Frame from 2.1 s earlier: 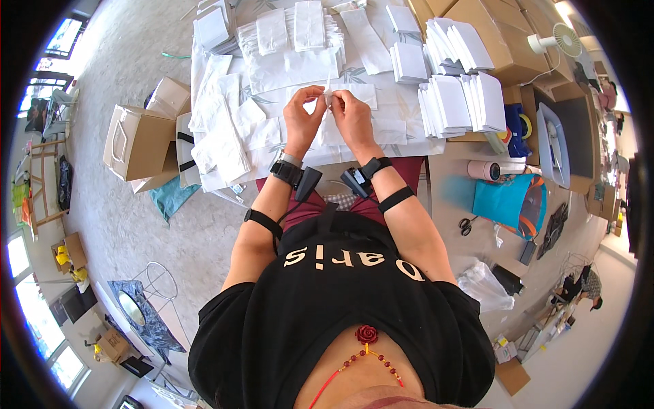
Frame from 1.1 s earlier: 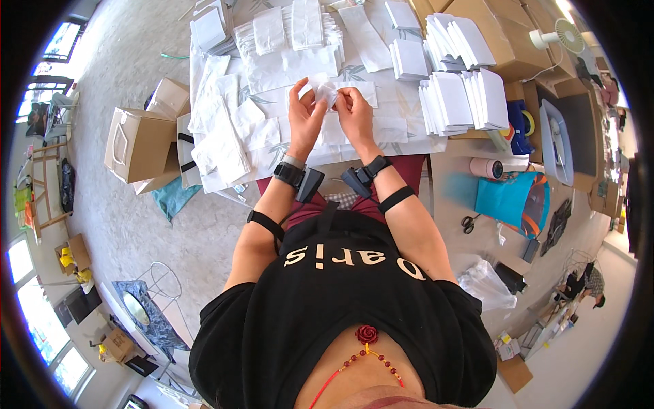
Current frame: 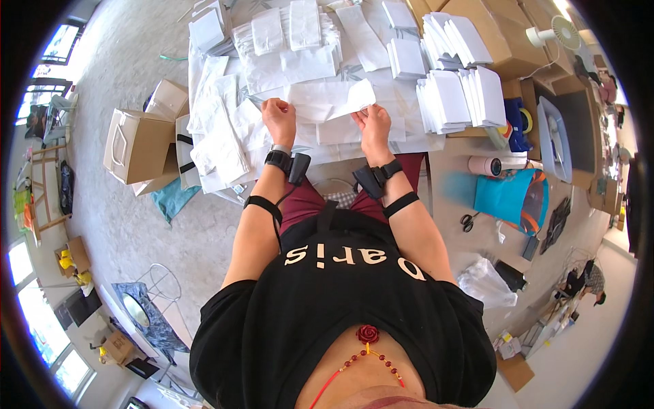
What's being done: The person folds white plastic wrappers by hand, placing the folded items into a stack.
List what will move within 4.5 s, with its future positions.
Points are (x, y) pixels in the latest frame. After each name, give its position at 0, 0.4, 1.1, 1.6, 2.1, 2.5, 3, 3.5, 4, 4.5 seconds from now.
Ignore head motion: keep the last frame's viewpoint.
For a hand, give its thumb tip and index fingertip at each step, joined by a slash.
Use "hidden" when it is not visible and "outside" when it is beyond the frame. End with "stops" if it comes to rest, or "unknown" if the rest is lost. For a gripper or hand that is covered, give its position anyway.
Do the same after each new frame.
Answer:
white plastic wrapper: (327, 100) (323, 105) (332, 109) (315, 126) (317, 126) (317, 126) (316, 126) (311, 127) stops
white plastic wrapper: (358, 129) (358, 129) (358, 129) (358, 129) (358, 129) (358, 129) (358, 129) (384, 127) (381, 126) (363, 123)
left hand: (289, 107)/(284, 107) (276, 110)/(268, 112) (292, 120)/(286, 121) (273, 137)/(266, 138) (275, 135)/(269, 137) (274, 136)/(269, 137) (265, 133)/(250, 124) (357, 132)/(359, 118) stops
right hand: (370, 105)/(366, 103) (370, 110)/(366, 108) (373, 115)/(369, 112) (356, 138)/(355, 138) (356, 139)/(354, 142) (358, 139)/(355, 145) (358, 140)/(355, 146) (402, 132)/(415, 129) (402, 126)/(407, 127) (365, 121)/(370, 118)

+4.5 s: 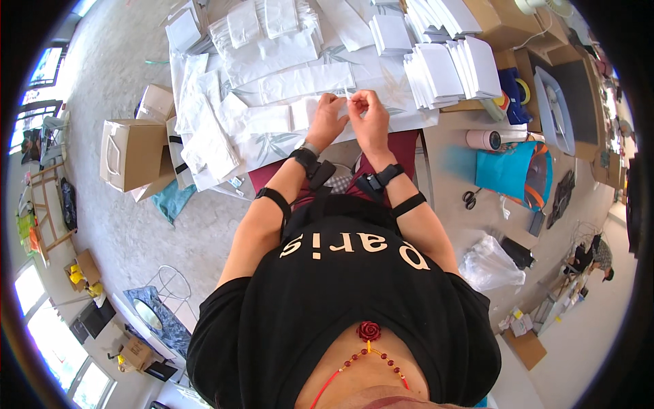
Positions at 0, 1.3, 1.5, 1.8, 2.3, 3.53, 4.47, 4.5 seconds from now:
white plastic wrapper: (292, 116) (283, 117) (278, 117) (273, 119) (272, 118) (335, 109) stops
white plastic wrapper: (345, 104) (329, 110) (325, 111) (324, 111) (324, 111) hidden hidden hidden
left hand: (346, 115)/(344, 97) (308, 106)/(303, 108) (292, 108)/(286, 105) (240, 123)/(223, 121) (237, 120)/(231, 121) (289, 131)/(284, 115) stops
right hand: (350, 102)/(355, 98) (349, 115)/(348, 101) (351, 118)/(351, 99) (343, 116)/(343, 98) (319, 124)/(315, 108) (382, 97)/(381, 97) (340, 109)/(341, 102) (331, 111)/(331, 106)

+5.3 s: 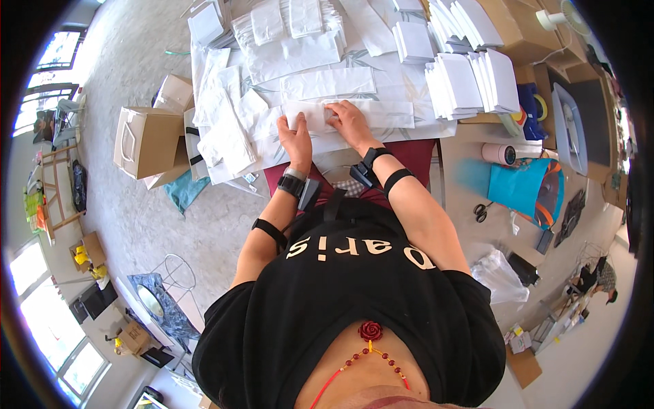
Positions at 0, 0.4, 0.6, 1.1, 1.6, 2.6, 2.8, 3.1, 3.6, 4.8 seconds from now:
white plastic wrapper: (347, 113) (355, 113) (359, 111) (368, 112) (373, 113) (378, 116) stops
white plastic wrapper: (328, 83) (328, 83) (328, 83) (328, 83) (328, 83) (323, 87) (326, 84) (324, 83) (342, 78) (324, 87)
left hand: (301, 114)/(298, 116) (319, 110)/(314, 110) (324, 109)/(319, 109) (354, 115)/(339, 107) (343, 103)/(336, 97) (359, 86)/(355, 84) (360, 84)/(355, 83) (357, 83)/(352, 81) (335, 69)/(335, 70) (319, 72)/(317, 72)
right hand: (330, 121)/(327, 107) (329, 123)/(326, 105) (332, 124)/(328, 102) (382, 116)/(381, 101) (354, 119)/(349, 111) (352, 120)/(347, 111) (352, 119)/(348, 108) (352, 120)/(346, 109) (356, 102)/(354, 93) (333, 72)/(335, 70)

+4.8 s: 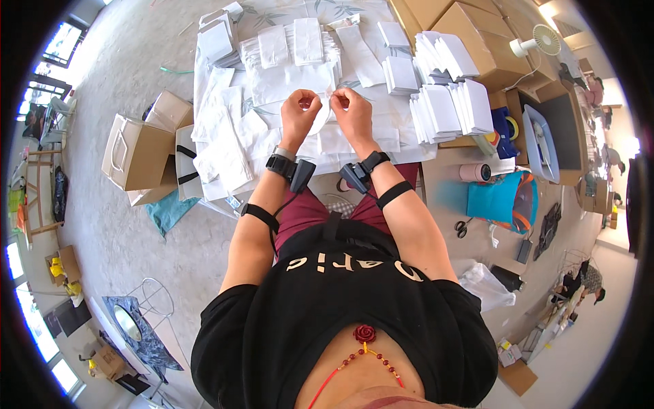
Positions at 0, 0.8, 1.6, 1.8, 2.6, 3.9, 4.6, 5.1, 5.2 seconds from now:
white plastic wrapper: (322, 112) (330, 111) (331, 112) (332, 113) (328, 117) (320, 137) (318, 138) (314, 139) (311, 138)
left hand: (319, 98)/(316, 98) (326, 101)/(324, 99) (326, 106)/(323, 104) (325, 105)/(323, 104) (291, 119)/(289, 121) (282, 139)/(272, 132) (280, 143)/(271, 136) (273, 144)/(266, 139) (264, 146)/(258, 139)
right hand: (333, 98)/(334, 97) (335, 103)/(336, 102) (336, 107)/(337, 105) (341, 108)/(341, 105) (366, 125)/(364, 124) (358, 138)/(362, 135) (357, 144)/(365, 140) stops

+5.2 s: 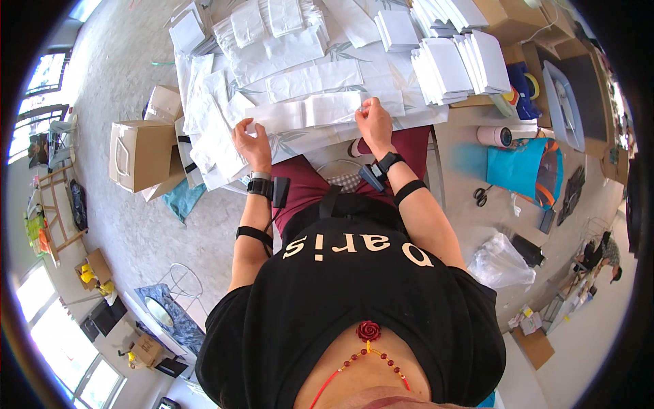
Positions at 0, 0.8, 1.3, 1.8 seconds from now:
white plastic wrapper: (387, 103) (375, 105) (369, 102) (343, 110)
left hand: (257, 126)/(249, 121) (355, 115)/(355, 97) (359, 117)/(357, 96) (335, 93)/(342, 101)
right hand: (357, 111)/(366, 105) (398, 108)/(409, 105) (395, 99)/(401, 98) (351, 107)/(355, 101)

